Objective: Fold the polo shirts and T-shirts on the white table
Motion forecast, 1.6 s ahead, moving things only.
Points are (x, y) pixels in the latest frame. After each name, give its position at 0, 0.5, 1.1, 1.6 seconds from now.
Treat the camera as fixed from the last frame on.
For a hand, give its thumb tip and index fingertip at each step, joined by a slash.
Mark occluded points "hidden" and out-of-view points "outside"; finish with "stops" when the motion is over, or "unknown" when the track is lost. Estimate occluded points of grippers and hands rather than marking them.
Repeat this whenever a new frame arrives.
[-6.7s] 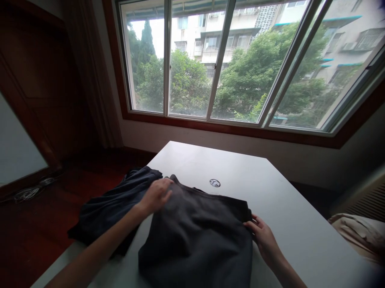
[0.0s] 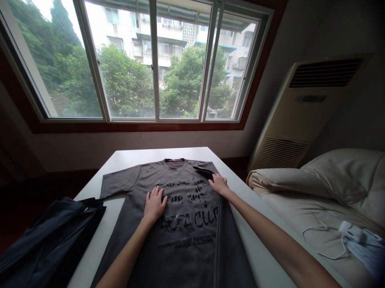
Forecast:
dark grey printed T-shirt: (177, 220) (178, 221) (178, 231) (187, 234)
right hand: (212, 179)/(214, 177) (242, 194)/(241, 189) (209, 279)/outside outside

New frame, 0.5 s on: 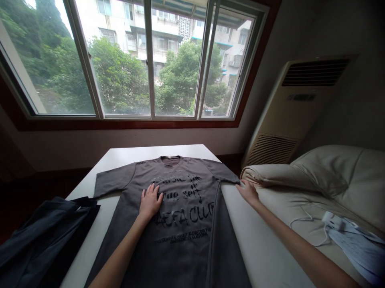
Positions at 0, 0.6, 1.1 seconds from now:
dark grey printed T-shirt: (173, 218) (173, 227) (183, 230)
right hand: (235, 189)/(235, 185) (203, 272)/(216, 280) (320, 284)/outside

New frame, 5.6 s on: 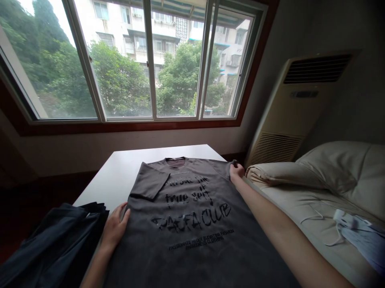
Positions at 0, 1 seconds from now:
right hand: (226, 160)/(228, 158) (224, 182)/(218, 182)

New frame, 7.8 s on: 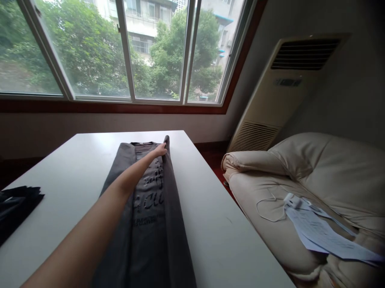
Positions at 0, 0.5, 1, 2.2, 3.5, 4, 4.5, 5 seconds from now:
dark grey printed T-shirt: hidden hidden (113, 239) (76, 276) outside (106, 193) (130, 174) (129, 177)

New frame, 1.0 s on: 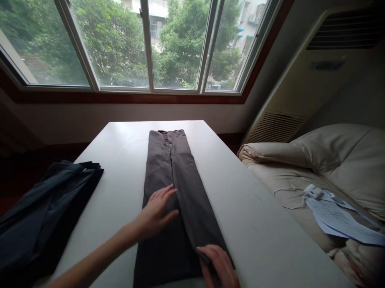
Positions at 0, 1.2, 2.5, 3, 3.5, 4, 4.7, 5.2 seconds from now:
dark grey printed T-shirt: (176, 200) (170, 215) (170, 221) (171, 166) (169, 157) (170, 159) (173, 222) (174, 217)
left hand: (176, 211)/(177, 191) (154, 287)/(170, 269) outside (131, 131)/(137, 129) (147, 158)/(144, 157) (153, 169)/(146, 163) (142, 178)/(138, 177) (142, 166)/(138, 165)

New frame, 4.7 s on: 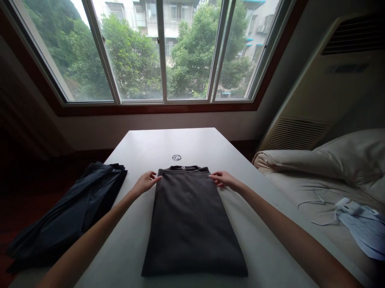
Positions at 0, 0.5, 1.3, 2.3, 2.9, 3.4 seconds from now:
dark grey printed T-shirt: (190, 220) (191, 214) (189, 214) (241, 232) (296, 242) (305, 242)
left hand: (162, 178)/(158, 178) (163, 167)/(159, 167) (161, 200)/(157, 183) (233, 174)/(236, 177) (286, 183)/(288, 184) (289, 189)/(289, 186)
right hand: (208, 177)/(211, 179) (207, 164)/(208, 162) (219, 213)/(220, 198) (321, 263)/(314, 248) outside (384, 265)/outside

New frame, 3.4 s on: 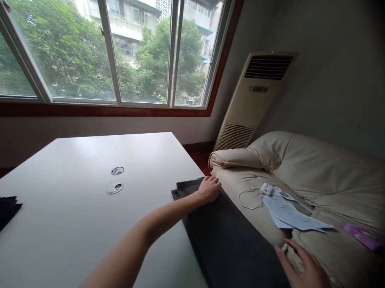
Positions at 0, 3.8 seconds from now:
dark grey printed T-shirt: (232, 240) (155, 236)
navy polo shirt with white trim: (6, 206) (125, 259)
left hand: (220, 189)/(220, 186) (71, 274)/(94, 286)

